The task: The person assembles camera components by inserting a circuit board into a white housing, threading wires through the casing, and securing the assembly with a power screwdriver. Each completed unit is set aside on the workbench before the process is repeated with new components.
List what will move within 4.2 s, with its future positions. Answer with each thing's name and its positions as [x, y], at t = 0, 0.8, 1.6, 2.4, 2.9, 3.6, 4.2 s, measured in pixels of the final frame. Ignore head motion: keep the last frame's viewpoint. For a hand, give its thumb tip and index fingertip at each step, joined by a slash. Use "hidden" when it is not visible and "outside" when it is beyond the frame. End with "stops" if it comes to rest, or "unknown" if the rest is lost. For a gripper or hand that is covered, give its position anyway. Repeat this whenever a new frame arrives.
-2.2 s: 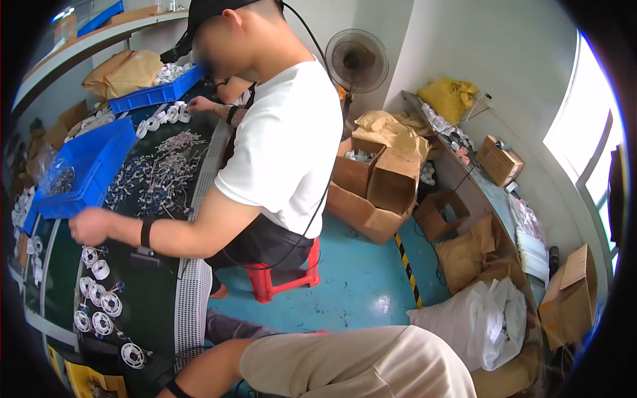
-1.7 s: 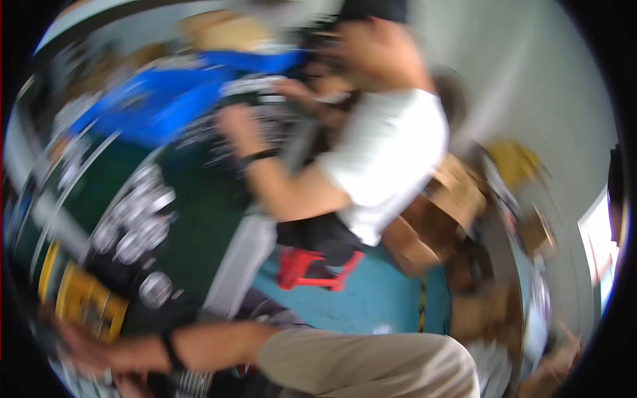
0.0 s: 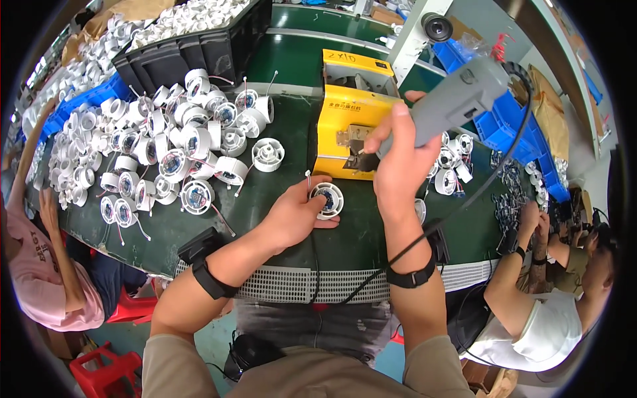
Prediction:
gray power screwdriver: [445, 107] [412, 139] [320, 107] stops
white camera housing with wired circuit board: [326, 200] [328, 202] [202, 109] hidden hidden hidden hidden
white camera housing with wired circuit board: [418, 211] [418, 211] [418, 212] [357, 214] [348, 194] [329, 197] [338, 204]
left hand: [324, 197]/[331, 184] [327, 195]/[336, 186] [239, 146]/[212, 104] [355, 218]/[370, 190] [341, 223]/[355, 178] [333, 225]/[342, 177] [330, 192]/[345, 181]
right hand: [400, 102]/[402, 94] [368, 145]/[373, 126] [418, 197]/[430, 186] [352, 218]/[380, 160] [369, 178]/[362, 176] [351, 206]/[354, 206] [362, 199]/[366, 191]

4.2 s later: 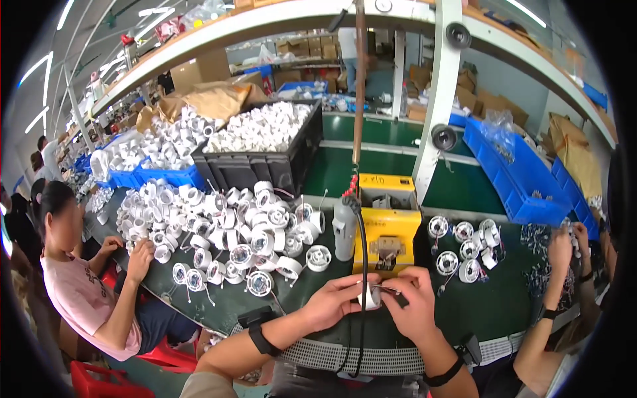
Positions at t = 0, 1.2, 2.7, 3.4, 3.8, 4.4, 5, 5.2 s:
gray power screwdriver: [344, 228] [344, 228] [432, 206] [418, 246] [419, 251] [341, 220] stops
white camera housing with wired circuit board: [369, 296] [372, 297] [363, 294] [362, 294] [364, 295] [287, 242] hidden hidden
white camera housing with wired circuit board: [447, 263] [447, 263] [447, 263] [447, 263] [447, 263] [449, 262] [357, 293] [352, 298]
left hand: [363, 287]/[377, 278] [375, 298]/[387, 267] [366, 289]/[371, 282] [367, 290]/[374, 284] [367, 290]/[375, 284] [298, 245]/[289, 233] [345, 303]/[364, 276] [342, 305]/[363, 279]
right hand: [388, 292]/[390, 285] [380, 298]/[387, 282] [421, 200]/[417, 198] [403, 248]/[397, 237] [403, 258]/[396, 244] [443, 275]/[457, 249] [380, 297]/[372, 291] [383, 296]/[379, 291]

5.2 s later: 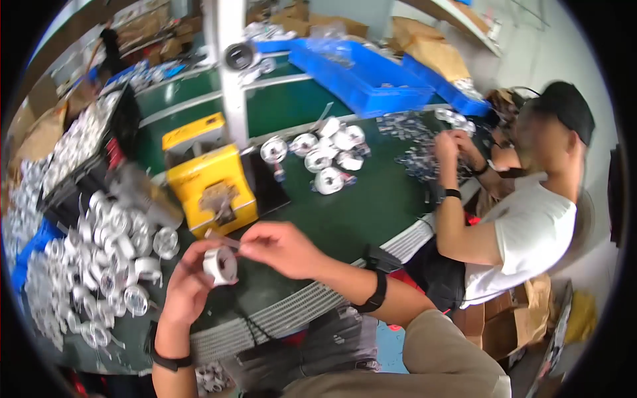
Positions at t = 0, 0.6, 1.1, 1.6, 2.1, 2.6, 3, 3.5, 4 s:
gray power screwdriver: [145, 196] [145, 196] [145, 196] [145, 196] [145, 196] [161, 184] [204, 152] [232, 129] [220, 187]
white camera housing with wired circuit board: [220, 266] [235, 258] [234, 252] [237, 256] [243, 254] [235, 265] [236, 257] stops
left hand: [212, 278]/[220, 241] [215, 245]/[242, 237] [217, 247]/[232, 229] [228, 257]/[239, 229] [229, 262]/[225, 228] [235, 254]/[237, 241] [235, 253]/[235, 246] unknown
right hand: [250, 248]/[245, 244] [257, 269]/[262, 268] [256, 254]/[257, 244] [250, 253]/[249, 244] [245, 254]/[246, 236] [178, 226]/[187, 180] [219, 167]/[221, 136] [232, 131]/[234, 126] [230, 195]/[225, 177]

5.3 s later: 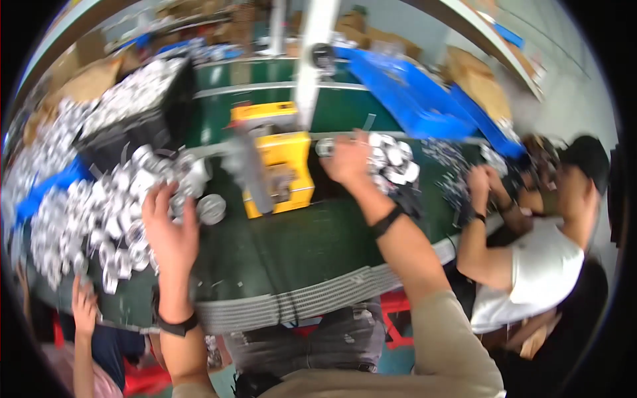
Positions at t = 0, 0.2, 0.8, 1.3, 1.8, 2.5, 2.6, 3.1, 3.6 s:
gray power screwdriver: [249, 171] [249, 171] [249, 171] [249, 171] [249, 171] [249, 171] [249, 171] [249, 171] [211, 163]
white camera housing with wired circuit board: [326, 149] [313, 145] [281, 238] [270, 236] [278, 239] [270, 232] [272, 235] [277, 237] [269, 248]
left hand: [184, 202]/[171, 186] [188, 216]/[188, 222] [253, 229]/[270, 237] [267, 247]/[275, 219] [266, 231]/[276, 216] [260, 235]/[269, 206] [264, 240]/[277, 208] [275, 242]/[274, 204] [270, 236]/[278, 229]
right hand: [325, 163]/[335, 149] [309, 157]/[319, 137] [292, 254]/[279, 217] [293, 226]/[286, 225] [290, 239]/[292, 237] [287, 234]/[280, 230] [287, 237]/[281, 231] [282, 244]/[281, 221] [206, 200]/[220, 154]

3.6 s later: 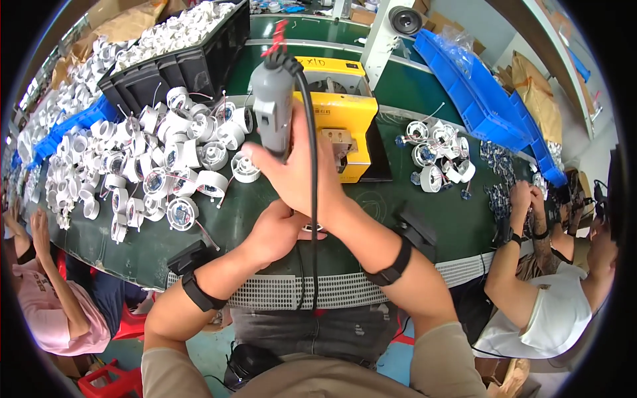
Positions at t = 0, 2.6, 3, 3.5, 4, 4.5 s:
white camera housing with wired circuit board: [313, 223] [203, 150] hidden hidden hidden hidden
white camera housing with wired circuit board: [431, 179] [425, 184] [329, 220] [318, 213] [304, 211] [312, 207]
left hand: [314, 208]/[323, 201] [206, 149]/[185, 125] [316, 213]/[332, 199] [315, 213]/[326, 189] [296, 186]/[320, 193] [305, 189]/[321, 188]
right hand: [251, 152]/[279, 102] [418, 192]/[432, 187] [332, 246]/[340, 229] [347, 207]/[343, 198] [332, 228]/[334, 229] [343, 209]/[347, 201]

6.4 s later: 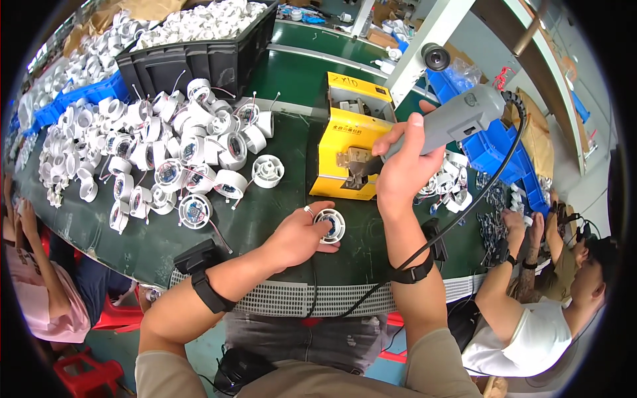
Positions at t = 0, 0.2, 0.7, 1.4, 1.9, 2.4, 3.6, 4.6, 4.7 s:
gray power screwdriver: [444, 124] [438, 121] [436, 158] [415, 172] [482, 163] [476, 140] [433, 168] [362, 178] [342, 164]
white camera housing with wired circuit board: [329, 226] [329, 225] [326, 222] [326, 222] [320, 219] [322, 220] [321, 218] [240, 150] hidden
left hand: [330, 224]/[334, 208] [329, 223]/[333, 209] [327, 217]/[332, 209] [328, 217]/[334, 210] [324, 216]/[330, 206] [325, 216]/[329, 206] [323, 214]/[328, 207] [246, 172]/[235, 143] [208, 144]/[174, 109]
right hand: [415, 115]/[417, 104] [409, 115]/[411, 106] [405, 151]/[405, 138] [380, 175]/[381, 156] [493, 156]/[475, 122] [470, 127]/[456, 111] [408, 164]/[394, 149] [404, 186]/[397, 166] [406, 182]/[423, 170]

